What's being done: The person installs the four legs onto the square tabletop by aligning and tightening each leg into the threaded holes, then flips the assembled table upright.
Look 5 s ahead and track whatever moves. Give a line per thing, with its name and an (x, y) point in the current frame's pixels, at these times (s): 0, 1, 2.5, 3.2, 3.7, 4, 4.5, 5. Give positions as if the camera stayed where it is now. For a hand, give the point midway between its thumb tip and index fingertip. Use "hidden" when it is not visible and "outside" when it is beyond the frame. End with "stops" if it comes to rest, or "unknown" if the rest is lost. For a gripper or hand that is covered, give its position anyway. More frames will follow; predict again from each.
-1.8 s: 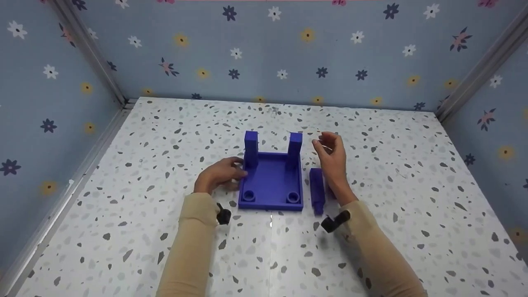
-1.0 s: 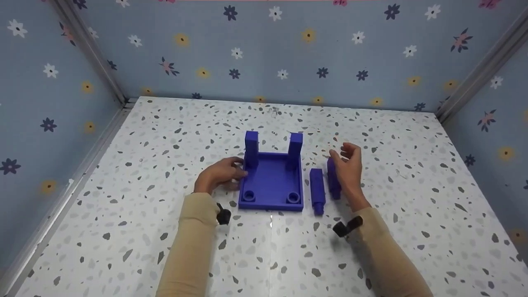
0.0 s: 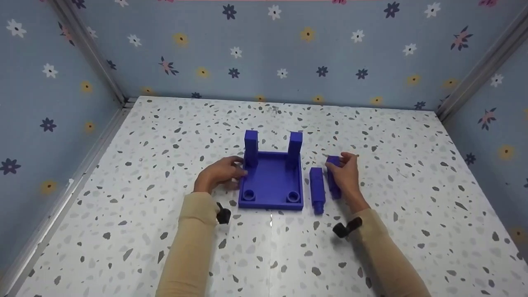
blue square table leg: (334, 177) (333, 171) (332, 156) (323, 154) (308, 158) (302, 161) (290, 165) (279, 166)
right hand: (330, 154) (334, 148) (336, 133) (326, 134) (311, 140) (303, 142) (289, 146) (277, 149)

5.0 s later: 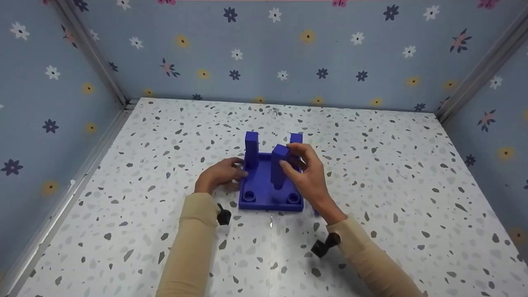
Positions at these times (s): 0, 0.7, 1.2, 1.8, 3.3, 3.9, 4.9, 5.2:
blue square table leg: (279, 167) (260, 172) (251, 179) (248, 182) stops
right hand: (278, 150) (261, 161) (252, 166) (247, 170) (241, 167) stops

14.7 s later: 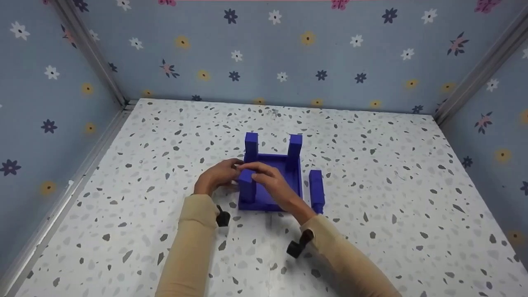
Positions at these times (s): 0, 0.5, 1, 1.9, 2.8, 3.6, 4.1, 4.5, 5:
right hand: (239, 167) (240, 169) (243, 171) (243, 173) (244, 173) (258, 168) (279, 163) (294, 162) (306, 163)

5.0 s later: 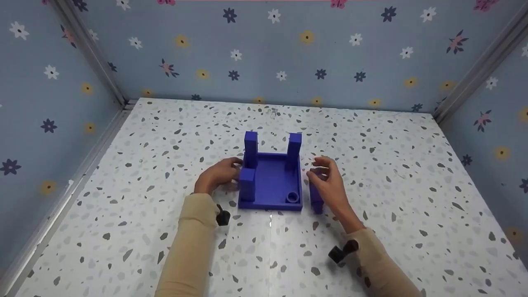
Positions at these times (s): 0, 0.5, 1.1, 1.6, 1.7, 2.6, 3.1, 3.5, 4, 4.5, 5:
blue square table leg: (316, 192) (316, 192) (317, 191) (320, 190) (320, 189) (313, 183) (311, 179) (308, 177) (303, 176) (298, 179) (299, 183)
right hand: (305, 161) (311, 166) (310, 170) (312, 172) (312, 172) (313, 164) (312, 160) (308, 158) (303, 159) (298, 165) (299, 170)

